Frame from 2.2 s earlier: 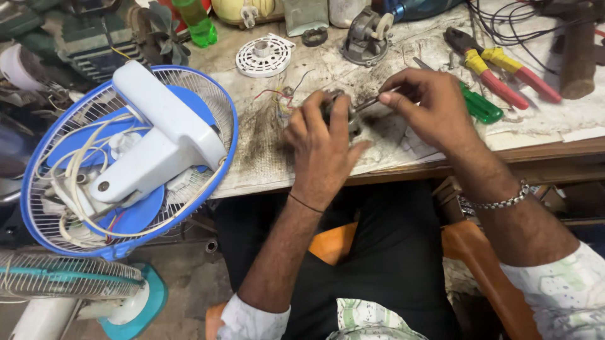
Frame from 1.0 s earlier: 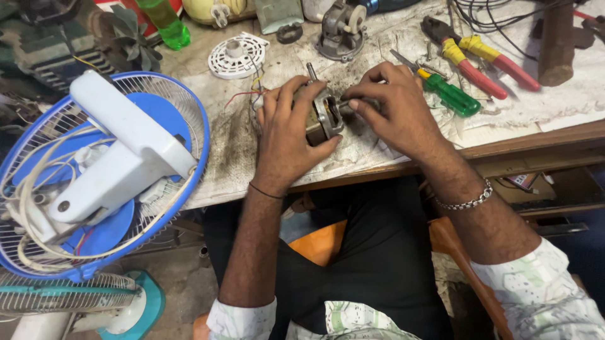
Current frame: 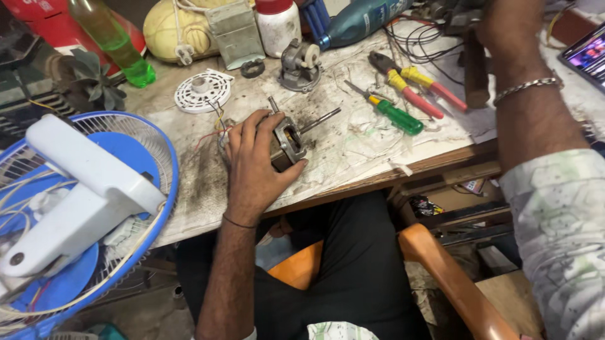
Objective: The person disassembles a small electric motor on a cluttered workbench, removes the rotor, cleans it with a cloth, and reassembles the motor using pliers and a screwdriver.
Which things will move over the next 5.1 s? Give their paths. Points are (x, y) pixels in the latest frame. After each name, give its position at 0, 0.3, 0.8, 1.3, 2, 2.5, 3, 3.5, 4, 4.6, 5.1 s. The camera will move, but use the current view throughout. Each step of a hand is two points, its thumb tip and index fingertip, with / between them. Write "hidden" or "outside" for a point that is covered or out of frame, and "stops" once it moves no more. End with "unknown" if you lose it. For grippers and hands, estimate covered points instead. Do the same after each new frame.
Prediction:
small electric motor with shaft: (282, 144) (279, 143) (278, 144) (283, 142) (285, 136) (289, 128) (279, 121) (283, 121) (293, 136) (292, 142) (282, 140)
dark folded sandpaper: hidden hidden hidden (535, 19) (311, 109) (324, 94) (303, 108) (308, 99) (340, 92) (339, 100) (311, 113)
left hand: (302, 167)/(281, 116) (297, 167)/(277, 116) (297, 168)/(275, 118) (304, 162)/(280, 114) (303, 154)/(279, 117) (306, 149)/(282, 109) (302, 143)/(274, 105) (304, 144)/(276, 104) (314, 159)/(298, 118) (315, 158)/(315, 123) (290, 137)/(246, 122)
right hand: (472, 21)/(477, 12) (475, 38)/(493, 32) (480, 53)/(487, 49) (505, 43)/(526, 18) (312, 123)/(304, 111) (324, 112)/(311, 99) (308, 118)/(316, 91) (311, 115)/(322, 86) (331, 106)/(335, 84) (327, 110)/(334, 88) (310, 124)/(313, 94)

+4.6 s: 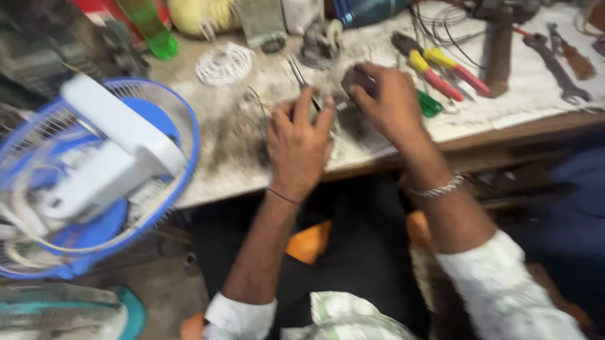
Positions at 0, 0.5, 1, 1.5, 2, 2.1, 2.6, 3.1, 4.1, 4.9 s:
small electric motor with shaft: (307, 121) (297, 119) (295, 125) (293, 124) (296, 122) (296, 123) (292, 109) (296, 113) (296, 107) (287, 115)
dark folded sandpaper: (357, 81) (328, 92) (338, 92) (336, 93) (334, 94) (335, 94) (338, 93) (328, 91) (333, 78) (330, 85)
left hand: (329, 138)/(332, 102) (306, 116)/(264, 100) (313, 106)/(273, 98) (301, 95)/(260, 119) (314, 113)/(300, 102) (317, 119)/(305, 107) (314, 126)/(292, 84) (315, 127)/(290, 90) (310, 127)/(292, 86) (257, 139)/(257, 131)
right hand: (345, 90)/(353, 68) (326, 104)/(331, 74) (335, 100)/(345, 69) (333, 101)/(345, 70) (330, 105)/(342, 76) (331, 102)/(342, 72) (332, 102)/(345, 71) (327, 105)/(334, 71) (333, 92)/(343, 66) (329, 97)/(340, 73)

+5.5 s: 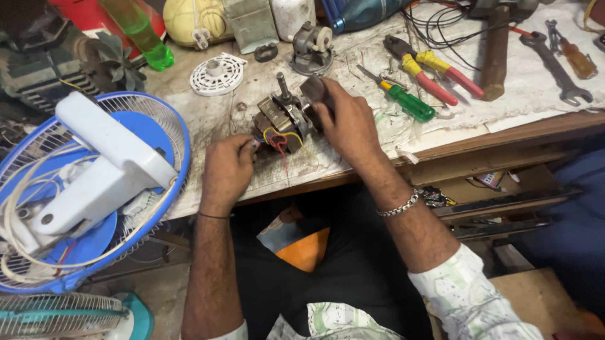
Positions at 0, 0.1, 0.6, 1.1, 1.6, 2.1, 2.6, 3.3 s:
dark folded sandpaper: (315, 92) (307, 97) (325, 89) (320, 91) (310, 100) (320, 90) (340, 77) (306, 92)
left hand: (252, 144)/(255, 142) (253, 145)/(253, 148) (252, 136)/(250, 144) (258, 147)/(255, 144) (257, 144)/(258, 141) (288, 143)/(239, 79) (302, 134)/(279, 94) (304, 133)/(277, 94)
right hand: (317, 105)/(322, 80) (308, 114)/(311, 86) (324, 103)/(332, 77) (319, 107)/(326, 83) (312, 113)/(316, 84) (321, 101)/(329, 72) (343, 80)/(352, 71) (311, 100)/(310, 73)

